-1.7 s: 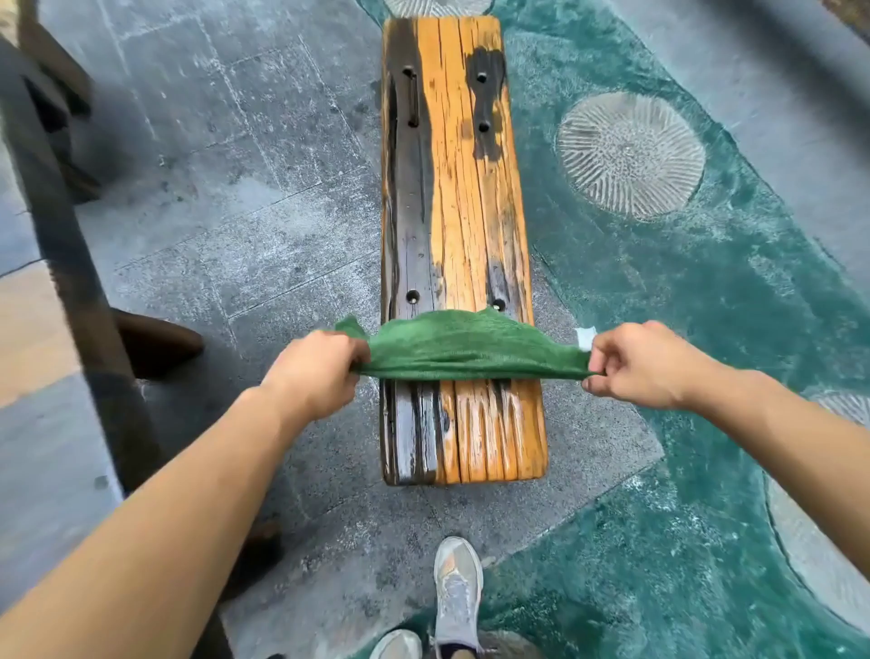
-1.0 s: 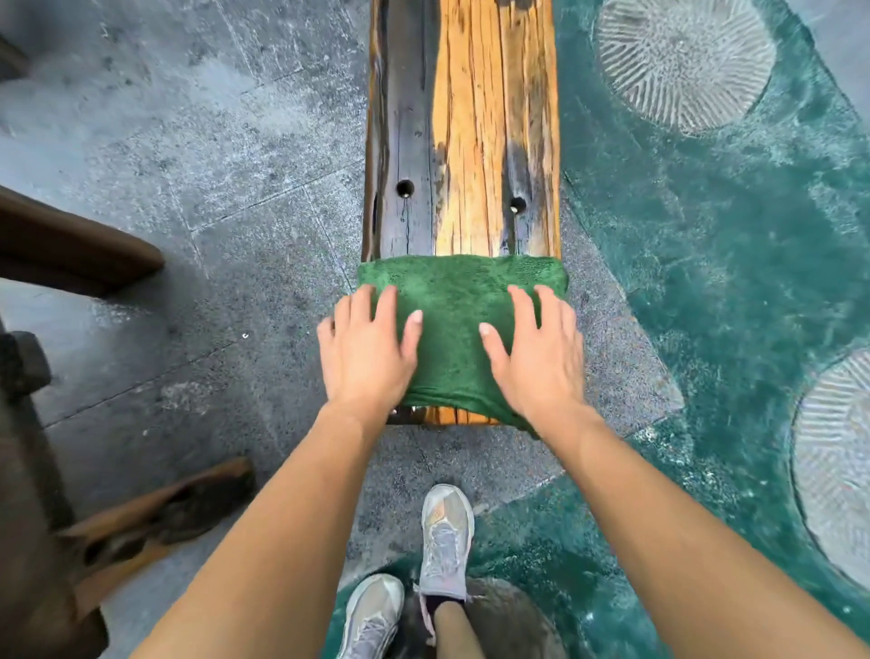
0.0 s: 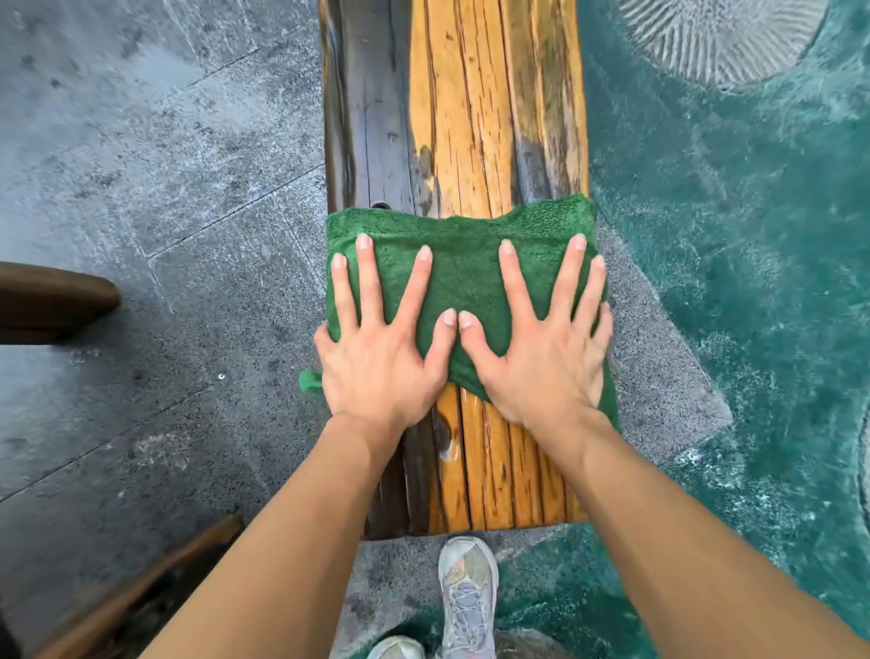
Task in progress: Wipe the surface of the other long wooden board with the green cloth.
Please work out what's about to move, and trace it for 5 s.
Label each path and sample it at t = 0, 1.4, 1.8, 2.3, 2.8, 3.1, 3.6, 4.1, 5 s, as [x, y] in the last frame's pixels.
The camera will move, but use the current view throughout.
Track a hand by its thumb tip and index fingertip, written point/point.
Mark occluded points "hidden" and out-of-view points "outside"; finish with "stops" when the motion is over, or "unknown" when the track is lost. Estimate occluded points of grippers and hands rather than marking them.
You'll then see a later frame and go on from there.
green cloth: [462, 302] [455, 97] [452, 52] outside outside outside outside outside outside
left hand: [447, 314]/[419, 250] [442, 102]/[414, 45] [441, 59]/[415, 1] outside outside outside outside outside outside
right hand: [472, 314]/[516, 243] [466, 103]/[506, 37] [463, 50]/outside outside outside outside outside outside outside

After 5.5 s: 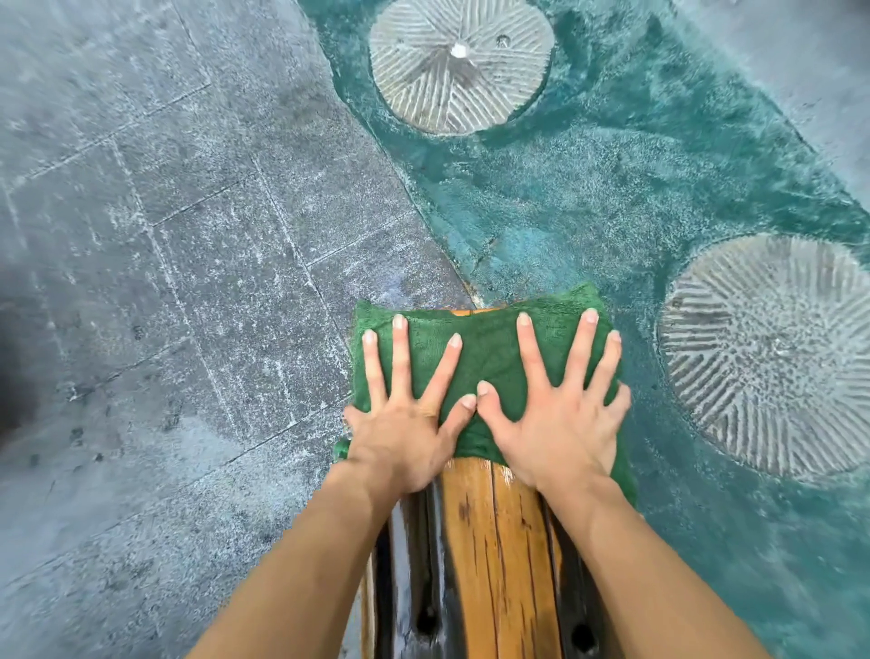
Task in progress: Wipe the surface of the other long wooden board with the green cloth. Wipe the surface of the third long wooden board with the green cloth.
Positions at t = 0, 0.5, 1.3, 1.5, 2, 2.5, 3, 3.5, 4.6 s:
green cloth: [483, 380] [483, 393] [452, 305] [390, 162] hidden hidden hidden hidden outside
left hand: [470, 398]/[456, 340] [466, 432]/[449, 369] [412, 246]/[387, 264] [327, 137]/[275, 133] unknown
right hand: [486, 385]/[531, 320] [489, 412]/[529, 349] [473, 249]/[514, 255] [451, 170]/[479, 149] unknown

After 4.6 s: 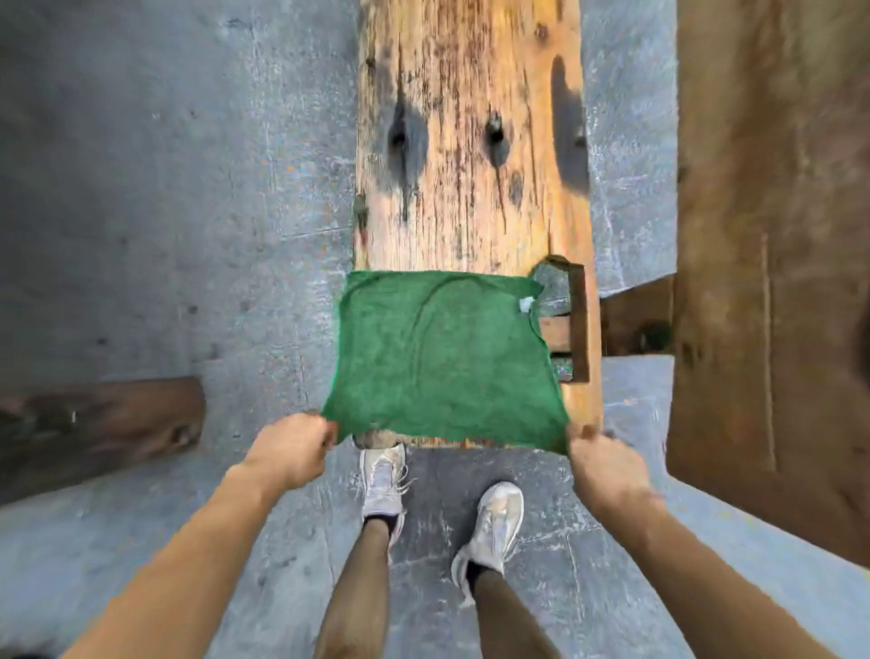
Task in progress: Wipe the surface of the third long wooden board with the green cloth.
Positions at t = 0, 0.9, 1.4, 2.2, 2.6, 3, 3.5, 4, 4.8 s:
green cloth: [446, 359] [446, 372] [449, 367] [459, 215] [458, 175] [462, 116] [463, 72] [462, 51] [463, 1]
left hand: [310, 450]/[326, 449] [430, 388]/[417, 348] [429, 368]/[420, 331] [438, 210]/[415, 173] [437, 167]/[416, 129] [442, 106]/[420, 68] [443, 62]/[420, 26] [443, 40]/[421, 6] outside
right hand: [595, 458]/[573, 434] [446, 390]/[475, 347] [445, 371]/[476, 327] [466, 206]/[501, 163] [467, 166]/[498, 126] [473, 108]/[506, 69] [473, 61]/[505, 22] [473, 39]/[505, 3] outside

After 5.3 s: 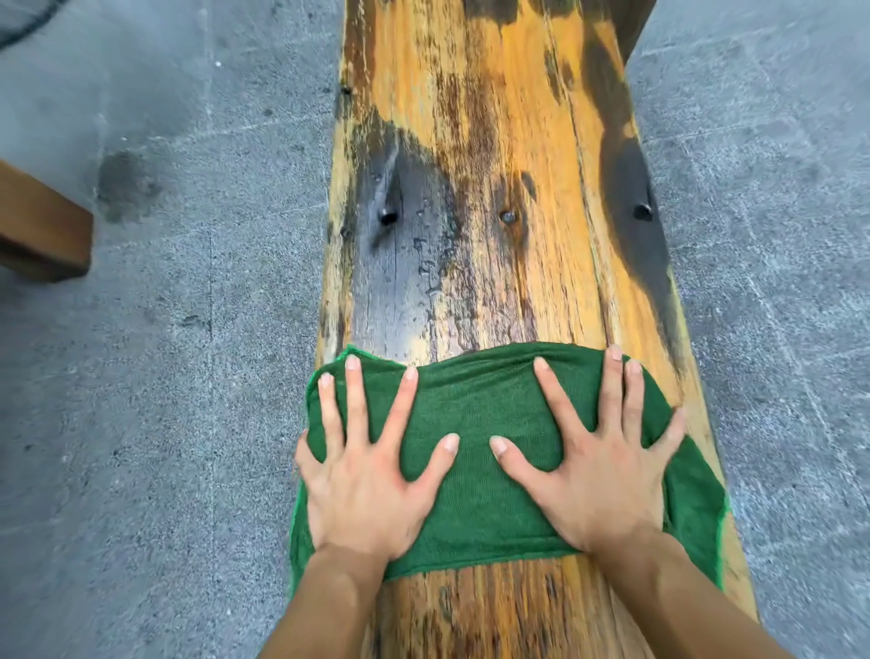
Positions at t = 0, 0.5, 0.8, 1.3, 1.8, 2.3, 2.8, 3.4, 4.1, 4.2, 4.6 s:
green cloth: [492, 458] [484, 374] [479, 314] [476, 281] [473, 260] [469, 207] [470, 154] [469, 110] [469, 45] [468, 37] [469, 26]
left hand: [450, 444]/[409, 372] [445, 362]/[410, 298] [439, 300]/[405, 241] [441, 260]/[406, 209] [441, 239]/[410, 192] [439, 186]/[408, 142] [439, 142]/[409, 106] [438, 99]/[409, 64] [435, 34]/[410, 0] [435, 26]/outside [437, 12]/outside
right hand: [501, 438]/[548, 359] [492, 356]/[537, 287] [483, 295]/[524, 234] [483, 268]/[517, 223] [487, 246]/[522, 190] [481, 197]/[517, 145] [478, 142]/[514, 93] [476, 97]/[513, 55] [472, 27]/outside [471, 19]/outside [470, 13]/outside

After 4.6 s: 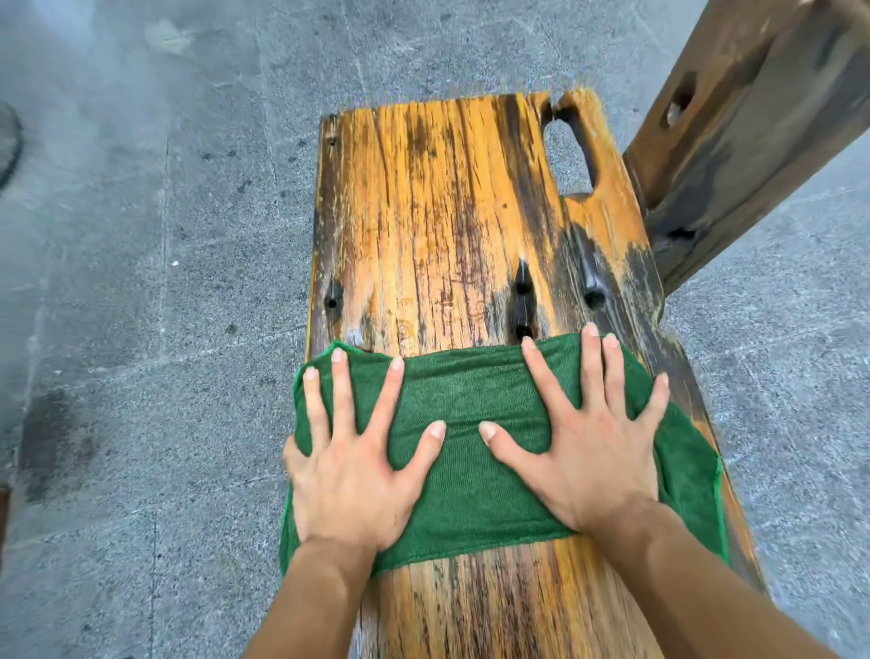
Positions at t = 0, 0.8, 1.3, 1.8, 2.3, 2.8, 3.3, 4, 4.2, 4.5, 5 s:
green cloth: [489, 447] [477, 395] [473, 327] [470, 279] [464, 235] [463, 227] [457, 201] [448, 144] [442, 144] [443, 246] [440, 257]
left hand: [438, 431]/[398, 363] [434, 375]/[398, 315] [432, 311]/[396, 258] [430, 263]/[396, 218] [430, 221]/[398, 181] [431, 216]/[400, 180] [428, 187]/[397, 152] [422, 104]/[397, 107] [417, 125]/[394, 100] [410, 247]/[386, 215] [353, 185]/[343, 170]
right hand: [489, 421]/[533, 339] [482, 369]/[526, 294] [480, 309]/[523, 243] [477, 258]/[519, 201] [474, 214]/[517, 162] [474, 209]/[513, 157] [473, 186]/[509, 135] [462, 100]/[502, 66] [460, 120]/[502, 76] [464, 236]/[510, 193] [537, 204]/[540, 196]

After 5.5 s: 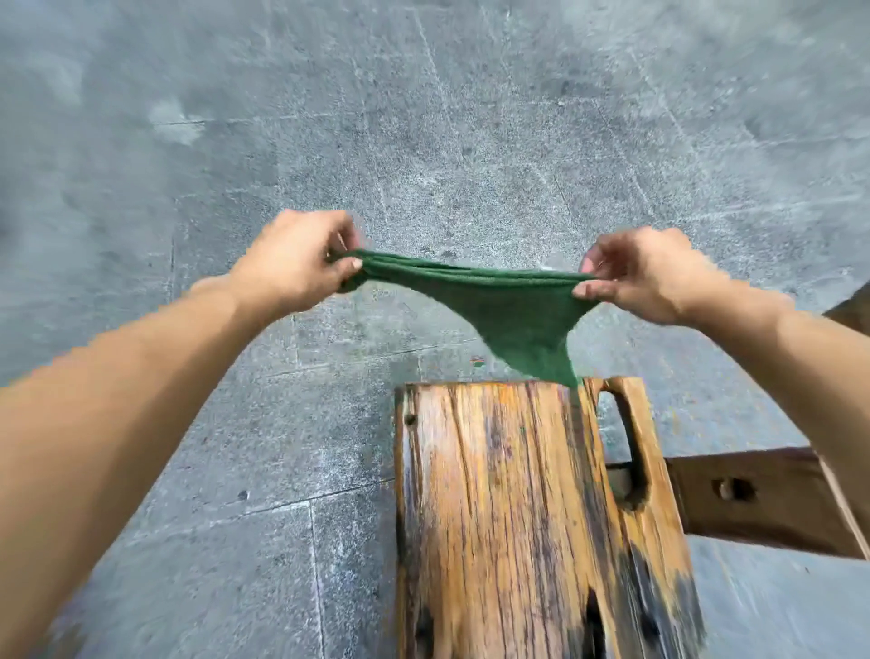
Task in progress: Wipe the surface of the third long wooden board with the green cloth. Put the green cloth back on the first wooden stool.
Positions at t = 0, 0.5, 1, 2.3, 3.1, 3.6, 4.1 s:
green cloth: [489, 299] outside hidden hidden hidden hidden hidden

